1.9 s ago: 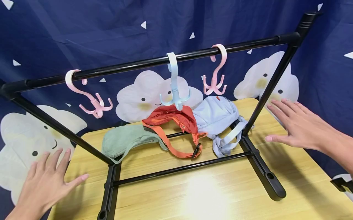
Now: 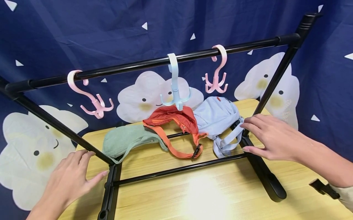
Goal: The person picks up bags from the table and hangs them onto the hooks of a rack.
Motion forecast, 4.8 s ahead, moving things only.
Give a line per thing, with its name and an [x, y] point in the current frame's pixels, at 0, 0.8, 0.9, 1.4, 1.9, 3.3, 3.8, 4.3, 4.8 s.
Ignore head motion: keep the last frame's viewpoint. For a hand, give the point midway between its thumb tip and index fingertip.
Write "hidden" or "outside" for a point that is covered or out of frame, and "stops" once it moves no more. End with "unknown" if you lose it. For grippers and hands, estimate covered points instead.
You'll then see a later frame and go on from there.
left hand: [98, 164] [109, 161] [111, 160] [121, 158] [130, 154] [159, 152] [167, 152] [172, 153] [176, 153]
right hand: [242, 137] [231, 138] [228, 138] [221, 142] [214, 145] [199, 154] [196, 154] [194, 153] [191, 154]

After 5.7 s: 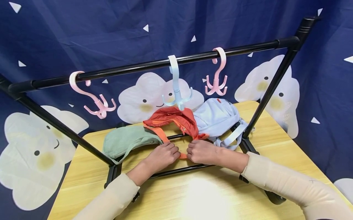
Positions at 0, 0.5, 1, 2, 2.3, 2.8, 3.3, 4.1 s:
red waist bag with orange strap: [173, 122] [173, 121] [173, 121] [175, 120] [176, 120] [180, 119] [183, 119] [182, 127]
left hand: [176, 153] [174, 153] [173, 153] [174, 147] [174, 146] [174, 141] [172, 135] [167, 126]
right hand: [192, 155] [192, 155] [192, 153] [192, 141] [194, 137] [196, 133] [197, 129] [198, 122]

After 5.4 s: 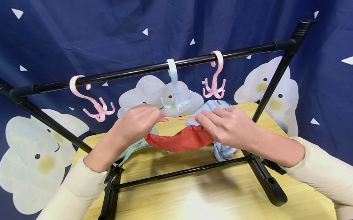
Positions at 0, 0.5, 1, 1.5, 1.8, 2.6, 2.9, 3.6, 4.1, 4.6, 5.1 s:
red waist bag with orange strap: [180, 139] [178, 138] [177, 134] [176, 129] [177, 131] [177, 134] [177, 136] stops
left hand: [161, 119] [157, 113] [156, 106] [156, 97] [158, 95] [159, 99] [159, 102] [155, 106] [155, 109] [152, 108] [149, 111]
right hand: [200, 118] [200, 114] [197, 108] [196, 100] [194, 100] [196, 105] [194, 108] [186, 109] [184, 110] [185, 114] [189, 114]

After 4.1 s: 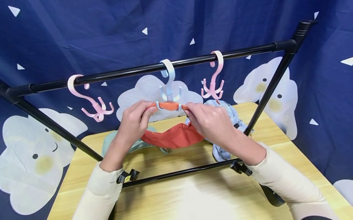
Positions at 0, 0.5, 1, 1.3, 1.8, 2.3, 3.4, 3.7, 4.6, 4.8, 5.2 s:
left hand: [155, 109] [152, 108] [148, 111] [147, 112] [145, 112] [142, 114] [144, 131] [156, 138] [183, 152] [191, 155] [201, 159]
right hand: [184, 110] [185, 114] [188, 114] [192, 116] [198, 119] [205, 121] [222, 125] [230, 123] [236, 127] [236, 131] [239, 133]

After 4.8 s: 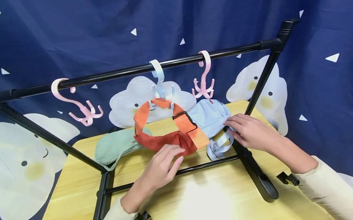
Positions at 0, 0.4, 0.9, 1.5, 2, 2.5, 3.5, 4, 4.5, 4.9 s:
light blue waist bag: [210, 118] [210, 118] [210, 118] [210, 118] [210, 118] [210, 118] [212, 116] [214, 115] [217, 114] [217, 115]
left hand: [183, 155] [194, 159] [207, 161] [215, 157] [219, 153] [225, 151] [226, 151] [229, 146] [228, 143] [227, 139]
right hand: [228, 129] [231, 131] [231, 133] [230, 135] [231, 136] [233, 138] [230, 140] [232, 142] [234, 142] [235, 137]

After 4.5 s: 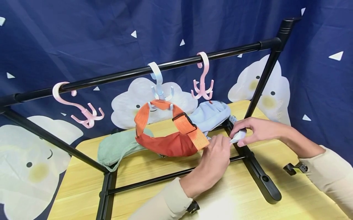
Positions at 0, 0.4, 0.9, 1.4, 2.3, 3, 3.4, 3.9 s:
light blue waist bag: [211, 117] [209, 116] [209, 116] [209, 116] [207, 117] [207, 121] [219, 122] [219, 133]
left hand: [229, 144] [228, 140] [228, 135] [228, 129] [223, 121] [224, 112] [223, 106] [217, 101]
right hand: [235, 143] [236, 137] [236, 129] [239, 123] [241, 111] [240, 96] [239, 85] [232, 77]

